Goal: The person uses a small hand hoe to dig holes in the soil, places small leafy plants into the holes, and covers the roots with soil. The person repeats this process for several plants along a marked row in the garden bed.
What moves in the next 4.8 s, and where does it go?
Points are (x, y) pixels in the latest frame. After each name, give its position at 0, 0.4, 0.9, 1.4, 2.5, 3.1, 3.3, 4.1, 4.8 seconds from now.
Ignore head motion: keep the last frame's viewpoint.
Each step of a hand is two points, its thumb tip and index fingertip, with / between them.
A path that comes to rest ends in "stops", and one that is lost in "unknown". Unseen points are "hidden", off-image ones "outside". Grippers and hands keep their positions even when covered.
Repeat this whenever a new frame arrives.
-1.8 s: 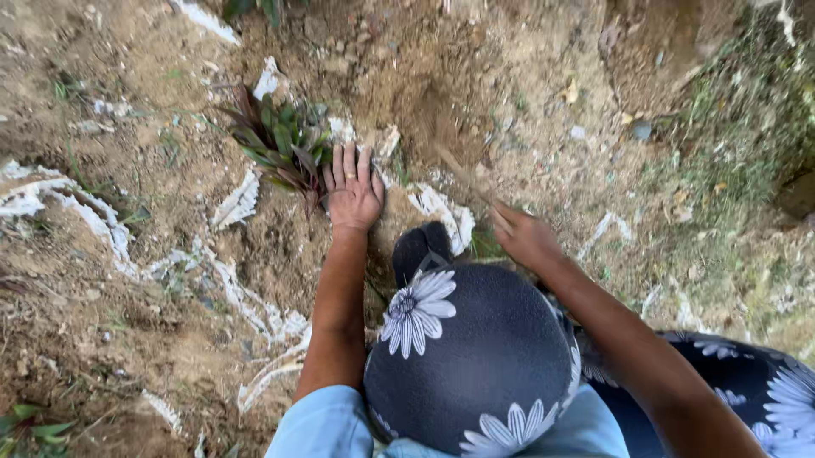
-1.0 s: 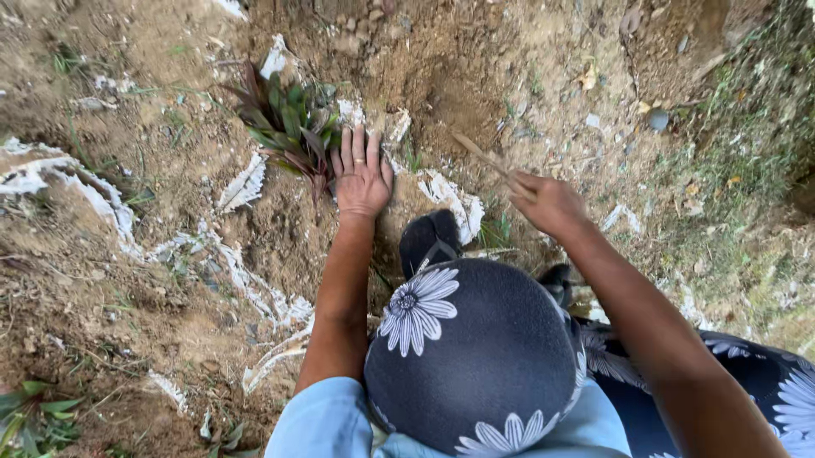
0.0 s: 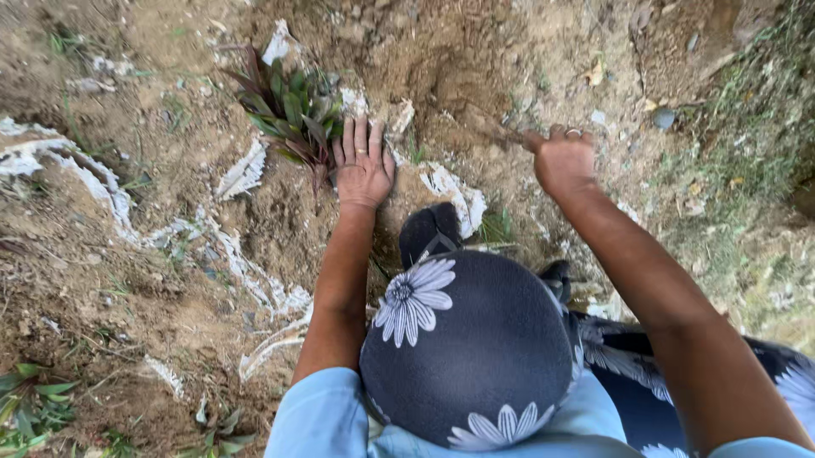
small hand hoe with wooden handle: (503, 132) (519, 138) (522, 112) (552, 154) (509, 113) (512, 103) (520, 124) (516, 140) (518, 170)
left hand: (384, 153)/(375, 121) (386, 154)/(376, 122) (387, 154)/(377, 121) (387, 153)/(378, 120) (387, 154)/(376, 122) (388, 152)/(378, 120) (386, 148)/(376, 117) (387, 151)/(378, 118) (397, 160)/(395, 128)
right hand: (538, 154)/(529, 135) (560, 172)/(562, 149) (540, 146)/(546, 128) (571, 179)/(574, 169) (527, 126)/(526, 117) (550, 143)/(555, 135) (523, 146)/(528, 132) (544, 191)/(541, 171) (521, 177)/(526, 160)

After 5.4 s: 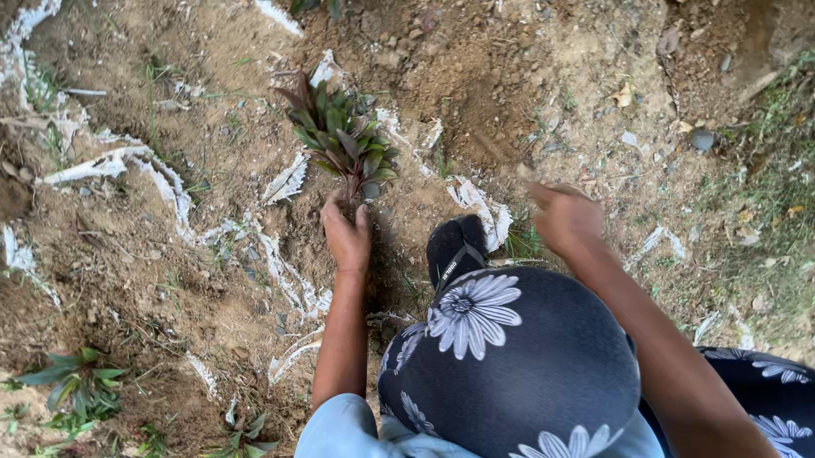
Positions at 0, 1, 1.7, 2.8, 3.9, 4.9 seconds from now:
small hand hoe with wooden handle: (514, 169) (488, 156) (499, 156) (529, 129) (515, 162) (499, 65)
small green leafy plant: hidden (429, 84) (484, 95) (488, 118) stops
left hand: (359, 206)/(340, 196) (437, 109)/(432, 108) (457, 111)/(448, 98) (451, 119)/(460, 111) (454, 95)/(468, 73) (413, 74)/(421, 52)
right hand: (547, 206)/(534, 183) (505, 184)/(500, 153) (511, 190)/(514, 164) (552, 179)/(549, 159) (528, 195)/(525, 164) (514, 120)/(508, 94)

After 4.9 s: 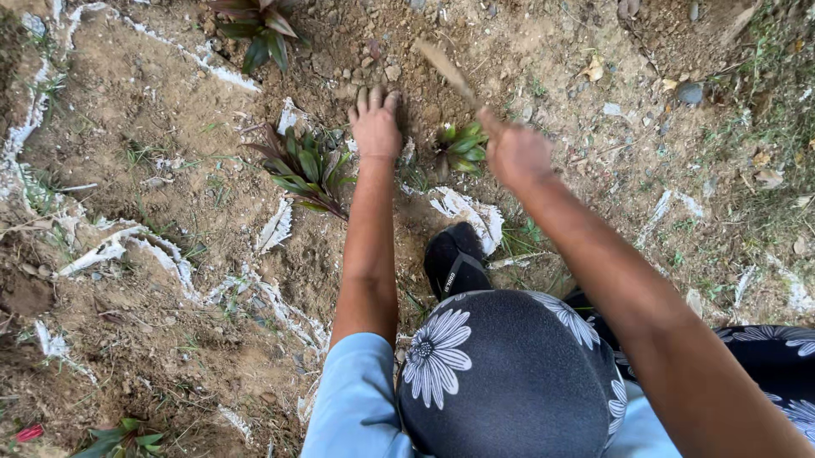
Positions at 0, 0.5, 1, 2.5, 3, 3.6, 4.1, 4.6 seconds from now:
small hand hoe with wooden handle: (465, 90) (517, 160) (518, 141) (489, 89) (522, 166) (518, 212) (537, 207) (553, 140)
left hand: (389, 115)/(391, 93) (421, 123)/(423, 103) (429, 93)/(434, 82) (417, 112)/(414, 93) (450, 85)/(443, 69) (485, 164)/(495, 146) (460, 184)/(474, 169) (374, 246)/(354, 221)
right hand: (494, 139)/(481, 115) (531, 182)/(523, 155) (536, 165)/(533, 154) (524, 146)/(516, 119) (537, 192)/(532, 165) (541, 245)/(541, 224) (550, 251)/(551, 224) (583, 195)/(569, 171)

